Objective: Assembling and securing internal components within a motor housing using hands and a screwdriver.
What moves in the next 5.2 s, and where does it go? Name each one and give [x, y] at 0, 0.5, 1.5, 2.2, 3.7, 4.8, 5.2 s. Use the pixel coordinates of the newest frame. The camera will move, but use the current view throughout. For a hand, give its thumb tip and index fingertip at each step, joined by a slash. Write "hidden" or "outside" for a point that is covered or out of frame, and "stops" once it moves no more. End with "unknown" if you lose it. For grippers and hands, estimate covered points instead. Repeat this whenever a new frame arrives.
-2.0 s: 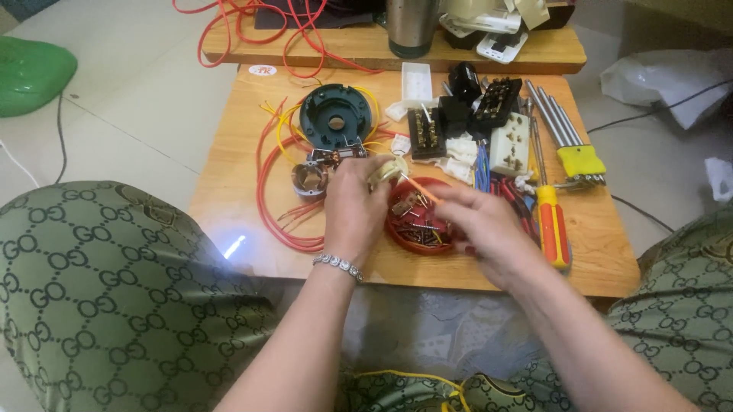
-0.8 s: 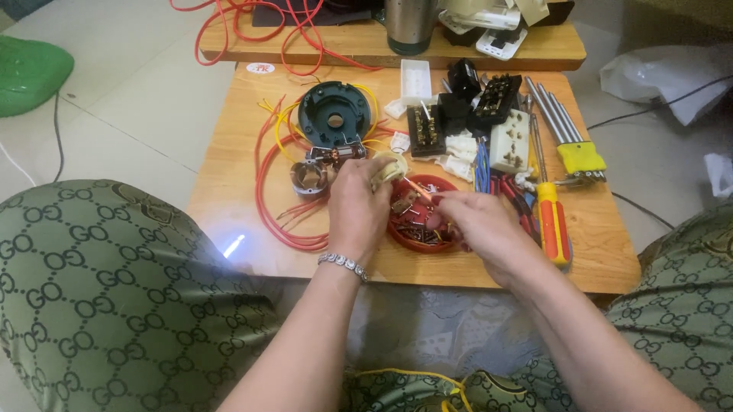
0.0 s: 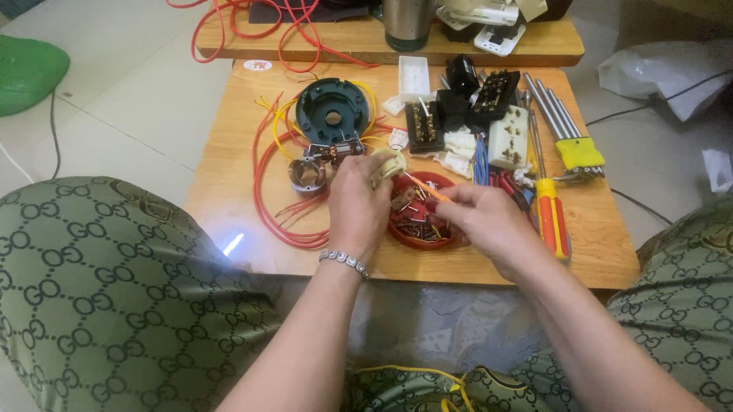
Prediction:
small orange screwdriver: [433, 192] [433, 190] [434, 190] [441, 195] [452, 177] [403, 150] [399, 151]
cream plastic gear carrier: [386, 166] [386, 167] [389, 167] [387, 158] [421, 185] [375, 150] [377, 150]
left hand: [386, 183]/[391, 158] [385, 183]/[391, 157] [390, 183]/[389, 155] [396, 171]/[376, 142] [435, 205]/[428, 162] [389, 167]/[376, 132] [387, 171]/[379, 135]
right hand: [436, 209]/[431, 201] [442, 213]/[437, 192] [446, 210]/[433, 187] [450, 205]/[438, 192] [439, 174]/[433, 187] [400, 151]/[392, 152] [397, 160]/[390, 158]

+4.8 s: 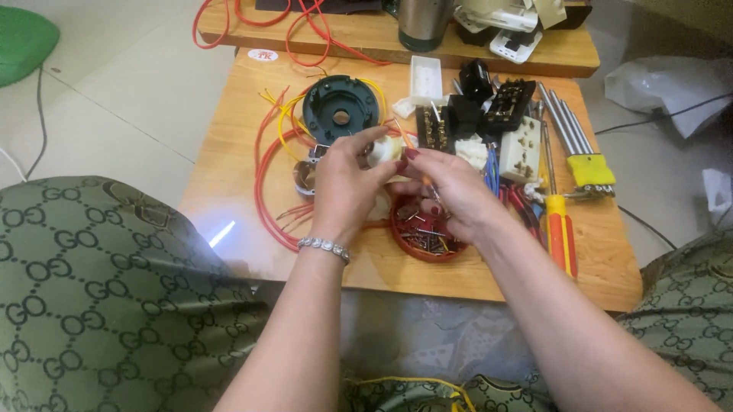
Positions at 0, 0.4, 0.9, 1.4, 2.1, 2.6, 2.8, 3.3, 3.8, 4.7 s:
small orange screwdriver: [413, 151] [409, 152] [416, 151] [423, 155] [427, 154] [438, 125] [433, 132] [434, 157] [442, 153] [442, 164]
cream plastic gear carrier: [384, 150] [385, 150] [384, 148] [371, 137] [357, 120] [385, 129] [393, 141] [365, 134] [369, 141] [367, 177]
cream ring gear with small gears: hidden hidden [397, 148] [397, 164] [399, 170] stops
left hand: [398, 170]/[387, 130] [396, 174]/[389, 134] [389, 170]/[389, 131] [385, 154]/[376, 117] [378, 121]/[355, 111] [381, 121]/[381, 121] [396, 129]/[393, 129] [380, 136]/[365, 126] [357, 129]/[357, 130] [367, 181]/[362, 170]
right hand: [411, 153]/[401, 152] [406, 162]/[398, 158] [411, 162]/[405, 156] [418, 167]/[420, 163] [421, 167]/[418, 161] [424, 131]/[418, 138] [409, 133]/[410, 136] [411, 168]/[417, 158] [430, 166]/[427, 153] [431, 180]/[424, 171]

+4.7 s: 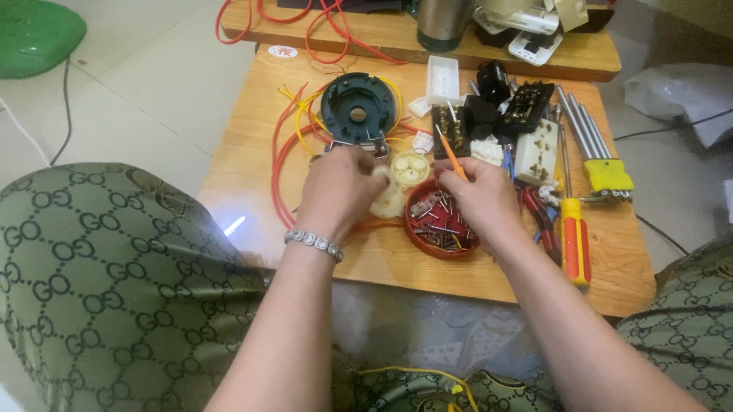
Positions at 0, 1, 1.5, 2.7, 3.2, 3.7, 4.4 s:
small orange screwdriver: [455, 164] [464, 157] [465, 153] [463, 155] [465, 155] [465, 155] [483, 195]
cream plastic gear carrier: [380, 175] [396, 171] [404, 168] [404, 168] [405, 164] [395, 159] hidden
cream ring gear with small gears: [409, 169] [410, 163] [399, 144] [374, 128] stops
dark green round motor cap: [357, 109] [357, 109] [351, 100] [328, 88] stops
motor rotor with metal brackets: [364, 147] [352, 147] [357, 138] [325, 128] [333, 132] stops
motor stator with copper coils: [321, 168] [321, 168] [307, 157] [292, 150] stops
bundle of yellow wires: [300, 116] [300, 116] [304, 106] [279, 103] stops
left hand: [380, 179]/[375, 168] [397, 187]/[407, 173] [378, 176]/[389, 153] [374, 160]/[376, 141] [414, 162]/[408, 149] [395, 171]/[393, 152] [395, 168]/[401, 146]
right hand: [443, 179]/[436, 171] [453, 168]/[444, 160] [455, 168]/[448, 158] [453, 170]/[445, 163] [453, 172]/[447, 162] [452, 170]/[445, 162] [471, 201]/[473, 201]

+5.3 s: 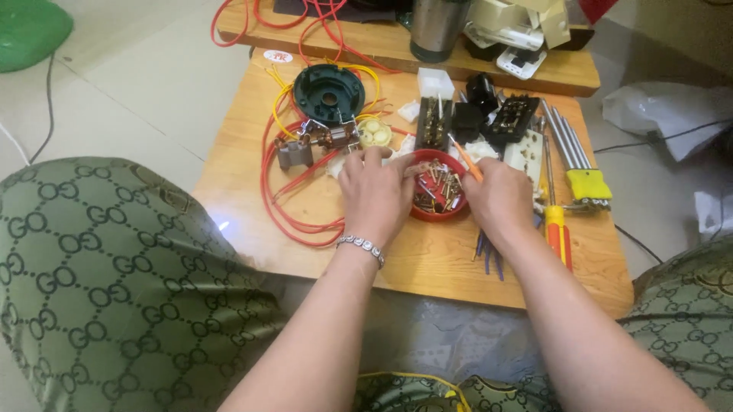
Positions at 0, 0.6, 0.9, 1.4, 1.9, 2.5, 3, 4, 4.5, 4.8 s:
small orange screwdriver: [471, 166] [503, 145] [560, 139] [498, 169] hidden hidden hidden [505, 166] stops
red bowl of screws: [434, 187] [440, 184] [441, 181] [438, 178] [436, 180] [435, 175] [439, 171] [441, 188] stops
white power socket cover: [435, 85] [435, 85] [435, 85] [435, 85] [435, 85] [435, 85] [435, 85] [435, 85] [434, 82] [450, 67]
black socket base with brass contacts: [434, 124] [434, 124] [434, 124] [434, 124] [434, 124] [434, 124] [434, 124] [415, 117] [405, 107] [405, 107]
left hand: [408, 178]/[412, 160] [416, 177]/[417, 166] [413, 169]/[417, 156] [417, 179]/[418, 166] [409, 179]/[400, 164] [403, 175]/[401, 161] [408, 173]/[399, 160] [407, 166]/[407, 148] [401, 147]/[401, 127] [399, 144]/[399, 124]
right hand: [468, 178]/[474, 182] [504, 161]/[500, 163] [556, 160]/[567, 148] [486, 185]/[505, 169] [456, 153]/[449, 151] [436, 145]/[426, 141] [448, 149]/[436, 143] [437, 123]/[432, 105] [417, 117]/[416, 109] [447, 92]/[441, 78]

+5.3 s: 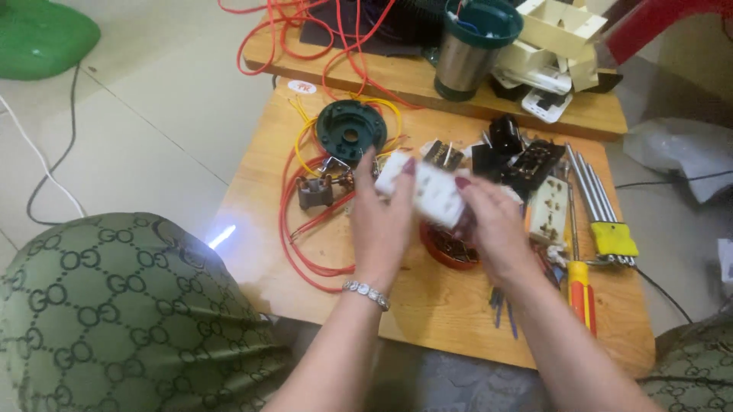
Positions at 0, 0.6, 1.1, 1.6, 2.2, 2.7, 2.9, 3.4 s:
cream ring gear with small gears: [402, 165] [402, 165] [402, 165] [402, 165] [402, 165] [402, 165] [411, 177] [424, 170]
white power socket cover: [421, 189] [403, 208] [403, 204] [402, 203] [402, 219] [417, 264] [415, 274] [415, 274]
black socket base with brass contacts: [442, 157] [448, 160] [450, 152] [444, 150] [560, 154] [555, 161] stops
left hand: [410, 169]/[371, 149] [381, 173]/[373, 167] [379, 168]/[373, 164] [378, 170]/[372, 165] [378, 185]/[375, 179] [426, 223]/[419, 199] [422, 229]/[415, 203] [420, 223]/[413, 216]
right hand: [462, 183]/[454, 175] [424, 175]/[472, 160] [435, 175]/[474, 179] [433, 176]/[473, 174] [543, 177]/[562, 196] [458, 188]/[452, 175] [439, 189]/[427, 183] [446, 188]/[442, 176]

